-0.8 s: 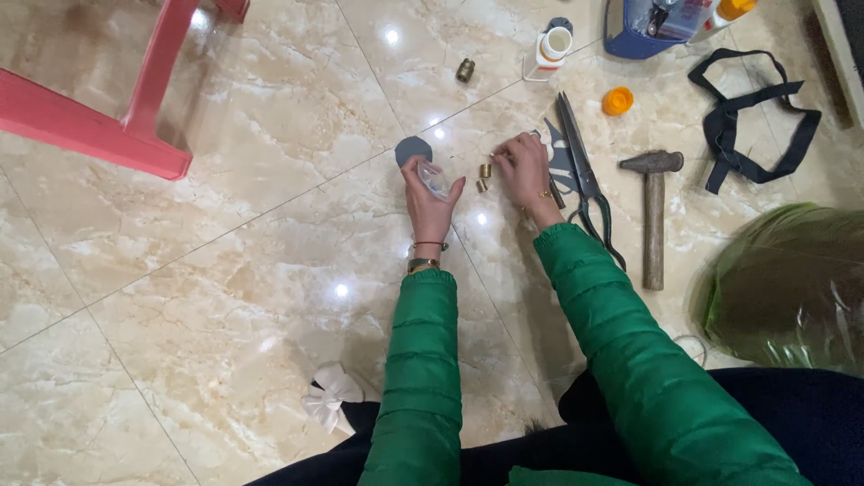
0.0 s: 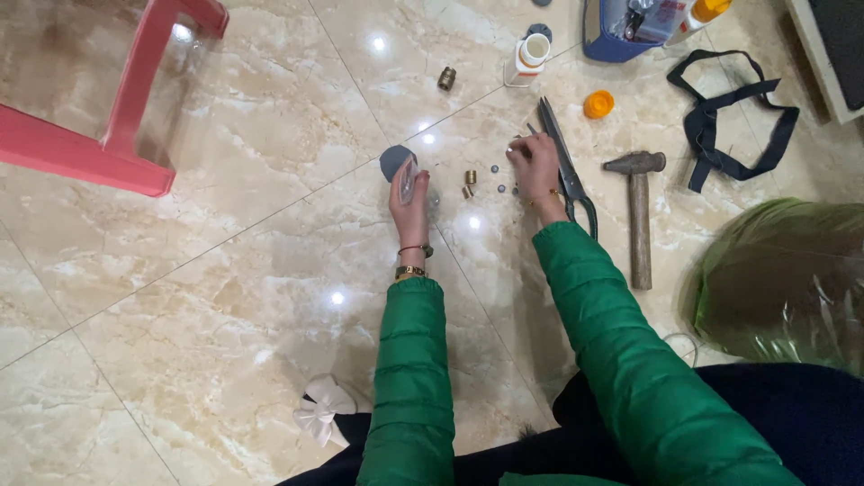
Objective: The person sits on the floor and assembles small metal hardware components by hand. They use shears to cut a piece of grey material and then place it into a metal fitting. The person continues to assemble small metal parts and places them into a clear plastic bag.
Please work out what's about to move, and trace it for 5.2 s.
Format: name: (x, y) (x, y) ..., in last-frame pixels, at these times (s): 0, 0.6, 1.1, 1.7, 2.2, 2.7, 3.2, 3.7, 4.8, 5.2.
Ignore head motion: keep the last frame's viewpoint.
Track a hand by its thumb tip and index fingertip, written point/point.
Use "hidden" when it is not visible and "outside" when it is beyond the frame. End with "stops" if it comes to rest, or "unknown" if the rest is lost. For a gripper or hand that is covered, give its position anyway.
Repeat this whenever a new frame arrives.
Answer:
clear plastic bag of small metal parts: (416, 189) (430, 197) (431, 197) (446, 192) (442, 205) (445, 210) (485, 211) (488, 256) stops
small white plastic bottle: (529, 58) (529, 58) (529, 58) (529, 58) (529, 58) (529, 58) (529, 58) (529, 58) (481, 120) (474, 144)
left hand: (422, 173)/(408, 160) (450, 184)/(432, 174) (455, 189)/(442, 171) (444, 164)/(444, 159) (429, 176)/(420, 168) (416, 190)/(398, 180) (468, 195)/(449, 174) (465, 187)/(457, 192) (440, 149)/(424, 141) (466, 141)/(462, 125)
right hand: (506, 154)/(511, 147) (479, 140)/(481, 139) (435, 176)/(444, 170) (467, 149)/(457, 140) (504, 195)/(503, 183) (493, 189)/(496, 183) (493, 174)/(497, 171) (508, 175)/(507, 173) (474, 143)/(490, 107) (465, 170)/(484, 138)

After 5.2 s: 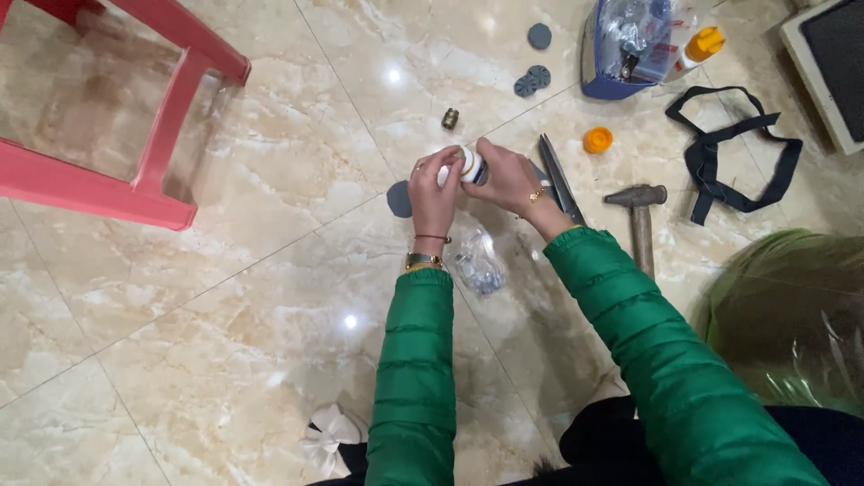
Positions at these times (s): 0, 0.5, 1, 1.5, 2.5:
small white plastic bottle: (468, 166) (406, 210) (441, 203) (507, 193) (510, 183)
orange bottle cap: (597, 139) (597, 139) (597, 139) (594, 143) (523, 178)
large dark brass fitting: (450, 119) (450, 119) (435, 184) hidden hidden
left hand: (463, 163)/(459, 148) (431, 211)/(404, 191) (462, 211)/(438, 185) (518, 210)/(507, 175) (517, 203)/(506, 170)
right hand: (464, 190)/(482, 161) (442, 145)/(458, 116) (434, 196)/(435, 173) (585, 153)/(608, 121) (514, 200)/(526, 166)

